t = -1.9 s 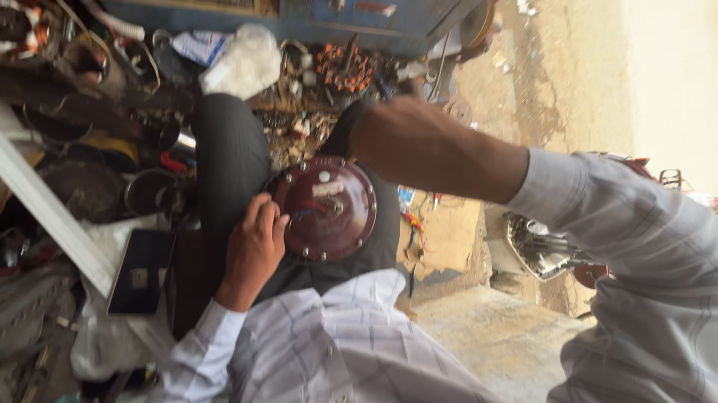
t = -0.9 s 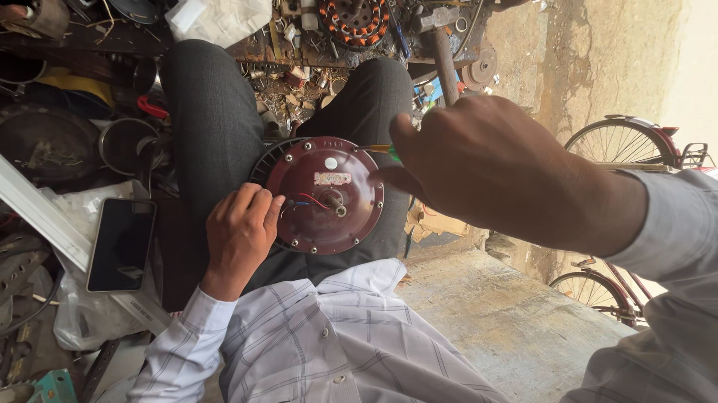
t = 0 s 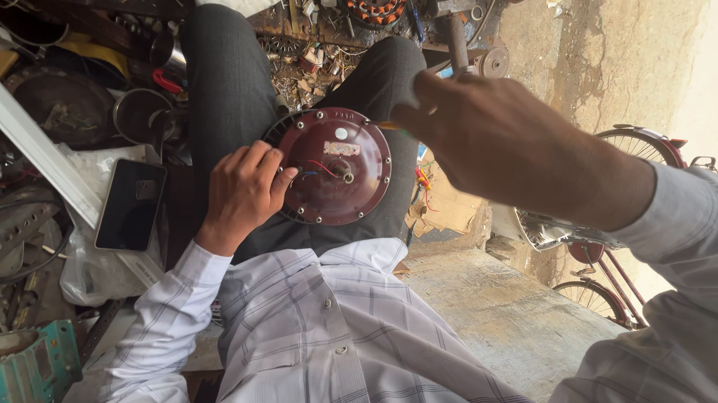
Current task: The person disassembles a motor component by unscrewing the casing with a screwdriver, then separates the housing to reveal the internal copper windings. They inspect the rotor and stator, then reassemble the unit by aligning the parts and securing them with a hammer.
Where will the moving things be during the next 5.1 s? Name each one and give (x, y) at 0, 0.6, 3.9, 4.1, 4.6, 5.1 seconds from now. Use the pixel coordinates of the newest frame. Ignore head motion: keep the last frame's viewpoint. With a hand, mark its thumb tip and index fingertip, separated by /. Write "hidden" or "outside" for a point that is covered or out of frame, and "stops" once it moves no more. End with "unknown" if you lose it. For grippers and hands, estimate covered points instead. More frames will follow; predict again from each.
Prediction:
left hand: (296, 165)/(276, 163) (280, 171)/(273, 168) (349, 127)/(337, 101) (352, 181)/(350, 110) (351, 187)/(332, 113) (343, 201)/(330, 115)
right hand: (417, 132)/(393, 115) (413, 157)/(410, 135) (364, 218)/(367, 210) (362, 224)/(362, 211) (368, 212)/(377, 213) (366, 209)/(372, 209)

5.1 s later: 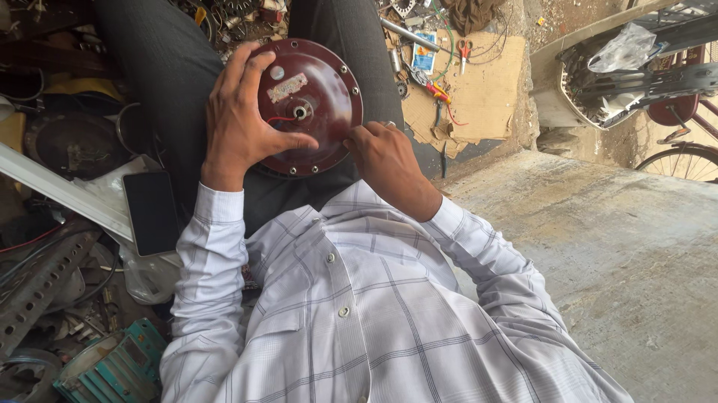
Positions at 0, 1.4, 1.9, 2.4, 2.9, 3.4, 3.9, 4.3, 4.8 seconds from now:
maroon motor cover with copper stator and shaft: (295, 107) (288, 92) (281, 79) (294, 100) (285, 100) (283, 100) (270, 73) (276, 75) (341, 54)
left hand: (318, 143)/(268, 57) (315, 106)/(309, 87) (305, 134)/(263, 60) (271, 101)/(232, 55) (277, 111)/(230, 69) (259, 115)/(227, 77) (272, 128)/(204, 36) (326, 163)/(336, 151) (228, 99)/(211, 73)

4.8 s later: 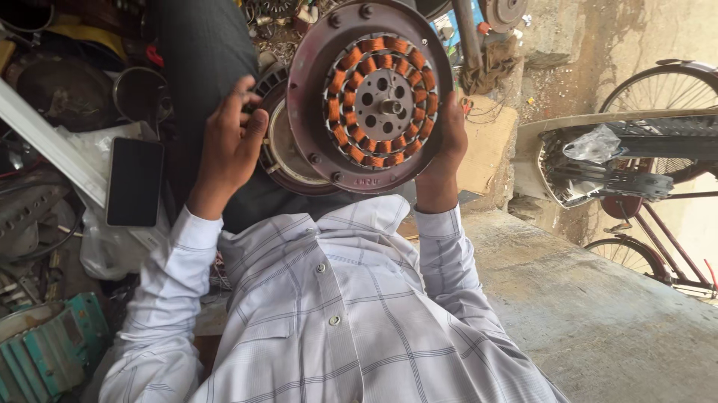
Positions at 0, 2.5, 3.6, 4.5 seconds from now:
maroon motor cover with copper stator and shaft: (371, 96) (522, 144) (492, 169) (537, 201)
right hand: (456, 100)/(432, 76) (512, 155)/(495, 138) (499, 164)/(478, 151) (505, 163)/(480, 148)

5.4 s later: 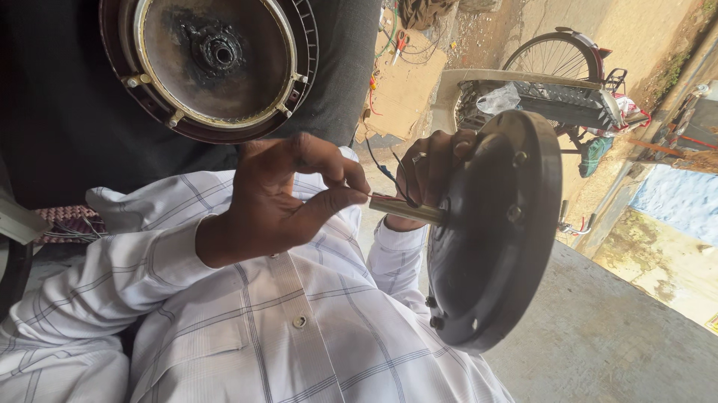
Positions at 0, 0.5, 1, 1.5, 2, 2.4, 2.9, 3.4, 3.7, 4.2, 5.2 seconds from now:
maroon motor cover with copper stator and shaft: (495, 229) (496, 266) (461, 253) (457, 268) (453, 271) (467, 277) (448, 191) (434, 95) (432, 86) (342, 17) (265, 50)
maroon bowl-shaped motor housing: (205, 47) (205, 47) (205, 47) (205, 47) (205, 47) (205, 47) (205, 47) (232, 42) (219, 35) outside outside
brass-colored rotor ring with lugs: (215, 47) (215, 47) (215, 47) (215, 47) (215, 47) (215, 47) (215, 47) (238, 45) (225, 40) outside outside
left hand: (364, 194)/(340, 175) (353, 232)/(340, 214) (381, 215)/(376, 203) (360, 213)/(356, 202) (351, 224)/(347, 212) (340, 235)/(343, 225) (335, 181)/(336, 169) (179, 3)/outside (172, 7)/outside outside outside
right hand: (484, 176)/(462, 156) (528, 285)/(498, 242) (498, 235)/(457, 172) (485, 254)/(448, 193) (488, 268)/(463, 223) (493, 272)/(476, 235) (441, 149)/(430, 144) (455, 107)/(446, 89) (460, 96)/(447, 72) (399, 23)/outside (326, 62)/(343, 26)

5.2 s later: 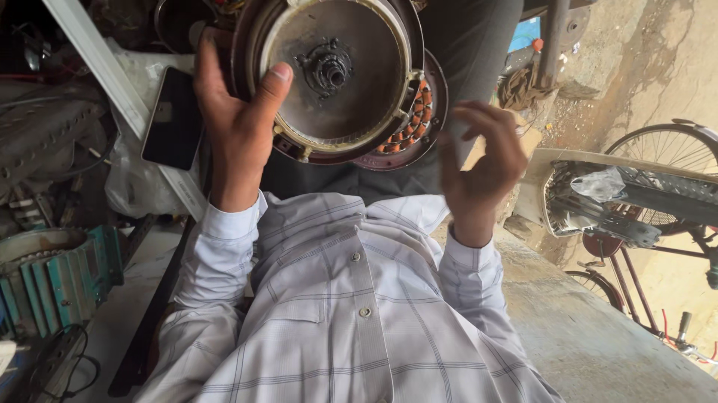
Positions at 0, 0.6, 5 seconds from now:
maroon bowl-shaped motor housing: (330, 69) (364, 75) outside
brass-colored rotor ring with lugs: (335, 71) (369, 78) hidden
left hand: (284, 67)/(255, 34) (334, 77)/(303, 49) outside
right hand: (439, 130)/(458, 107) (373, 98)/(388, 78) unknown

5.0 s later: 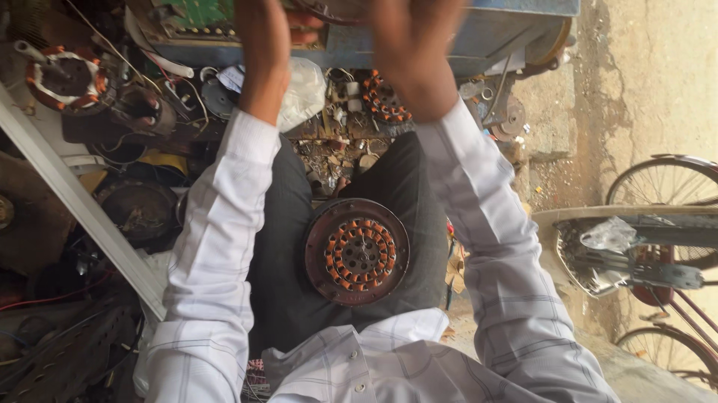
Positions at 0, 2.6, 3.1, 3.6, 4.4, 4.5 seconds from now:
maroon bowl-shaped motor housing: (337, 9) (422, 217) hidden hidden hidden hidden
brass-colored rotor ring with lugs: hidden (240, 288) (362, 285) (348, 286) (378, 331) (369, 315)
left hand: outside (210, 308)/(170, 294) (326, 294)/(308, 269) (307, 305)/(289, 281) (340, 370)/(326, 332) (331, 341)/(312, 307)

